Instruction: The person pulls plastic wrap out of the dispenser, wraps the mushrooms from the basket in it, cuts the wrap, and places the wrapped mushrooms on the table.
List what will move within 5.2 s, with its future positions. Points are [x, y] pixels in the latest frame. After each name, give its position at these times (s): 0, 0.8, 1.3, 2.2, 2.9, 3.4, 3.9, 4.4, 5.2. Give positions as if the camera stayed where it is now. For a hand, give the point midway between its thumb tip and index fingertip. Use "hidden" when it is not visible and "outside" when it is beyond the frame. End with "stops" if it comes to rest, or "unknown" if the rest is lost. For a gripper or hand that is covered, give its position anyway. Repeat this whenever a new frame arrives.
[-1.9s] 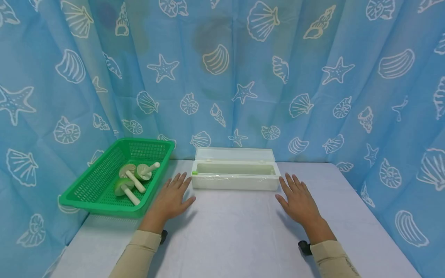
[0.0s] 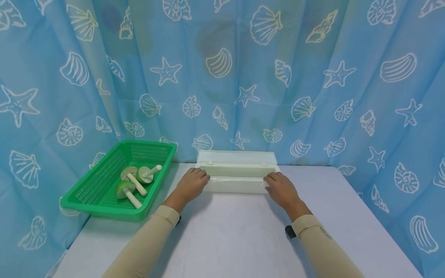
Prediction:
sheet of clear plastic wrap: [236, 180] [239, 174] [240, 170] [240, 164] [240, 161] [240, 159] [240, 157] [242, 155] [244, 153]
left hand: [211, 177] [211, 167] [210, 160] [210, 150] [208, 144] [207, 140] [207, 134] [209, 130] [208, 126]
right hand: [267, 181] [273, 172] [275, 165] [277, 156] [278, 150] [280, 146] [283, 143] [287, 140] [293, 136]

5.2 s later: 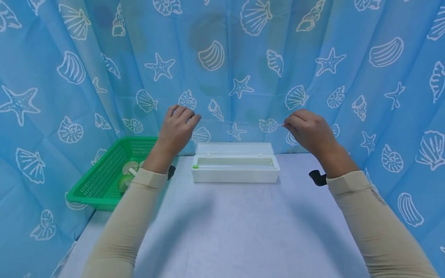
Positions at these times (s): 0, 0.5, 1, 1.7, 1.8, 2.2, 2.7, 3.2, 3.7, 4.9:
sheet of clear plastic wrap: [238, 144] [240, 156] [236, 174] [239, 199] [240, 201] [236, 200] [236, 204] stops
left hand: [203, 119] [200, 147] [199, 180] [202, 221] [203, 225] [201, 230] [204, 231] [203, 236] [194, 202] [159, 160]
right hand: [285, 125] [287, 146] [276, 181] [287, 215] [286, 219] [279, 228] [280, 234] [278, 244] [277, 200] [277, 162]

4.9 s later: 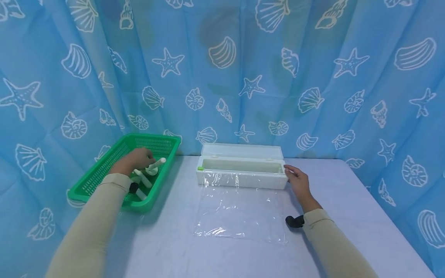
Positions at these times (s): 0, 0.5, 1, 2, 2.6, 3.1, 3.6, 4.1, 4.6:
green-capped mushroom with white stem: [154, 167] [159, 162] [163, 155] [170, 140] [200, 149] [225, 171] [244, 190] [251, 209] [249, 214]

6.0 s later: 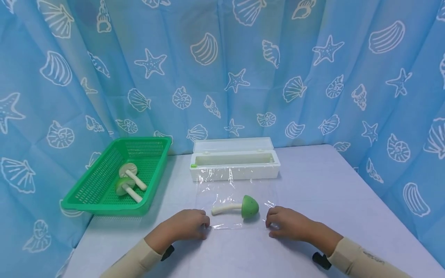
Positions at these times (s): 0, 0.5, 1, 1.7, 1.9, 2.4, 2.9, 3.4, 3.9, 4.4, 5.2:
green-capped mushroom with white stem: [241, 207] [241, 207] [241, 207] [237, 196] [237, 195] [236, 192] [237, 190] [238, 182] [238, 182] [239, 180] [240, 164]
sheet of clear plastic wrap: [236, 198] [235, 198] [234, 197] [233, 191] [232, 190] [232, 190] [233, 188] [233, 181] [233, 181] [233, 179] [233, 162]
left hand: [211, 228] [208, 223] [204, 214] [205, 197] [206, 198] [207, 199] [210, 193] [210, 184] [210, 185] [209, 181] [205, 159]
right hand: [269, 228] [269, 221] [270, 216] [265, 192] [262, 191] [255, 194] [259, 186] [262, 179] [265, 173] [263, 177] [266, 151]

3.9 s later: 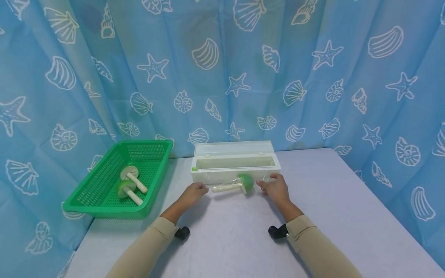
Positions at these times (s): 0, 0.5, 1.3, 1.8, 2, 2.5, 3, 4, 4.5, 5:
green-capped mushroom with white stem: [238, 185] [239, 183] [241, 166] [243, 155] [245, 163] [245, 182] [244, 196] [239, 192] [235, 195] [228, 194]
sheet of clear plastic wrap: [233, 184] [234, 182] [234, 163] [238, 153] [239, 160] [238, 179] [237, 193] [234, 191] [228, 194] [208, 194]
left hand: [211, 188] [210, 183] [205, 162] [206, 150] [206, 156] [205, 174] [206, 185] [210, 192] [203, 189] [199, 166]
right hand: [266, 177] [264, 181] [266, 155] [269, 144] [271, 150] [271, 166] [269, 185] [262, 189] [266, 183] [231, 164]

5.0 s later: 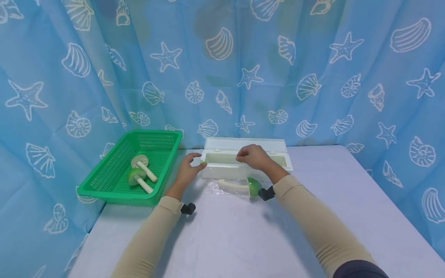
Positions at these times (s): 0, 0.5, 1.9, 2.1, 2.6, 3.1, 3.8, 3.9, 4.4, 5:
green-capped mushroom with white stem: [245, 188] [245, 188] [245, 188] [245, 188] [245, 188] [245, 188] [245, 188] [245, 188] [255, 191] [253, 185]
sheet of clear plastic wrap: [236, 186] [236, 186] [236, 186] [236, 186] [236, 186] [236, 186] [251, 182] [251, 182] [247, 188] [248, 184]
small green slide cutter: [203, 161] [204, 163] [224, 165] [238, 166] [280, 168] hidden hidden hidden [288, 167] [288, 167]
left hand: [208, 159] [214, 161] [214, 164] [213, 164] [213, 164] [215, 164] [217, 170] [217, 170] [216, 172] [222, 186]
right hand: [241, 158] [210, 158] [228, 163] [241, 164] [281, 165] [280, 165] [274, 171] [272, 170] [258, 175] [256, 181]

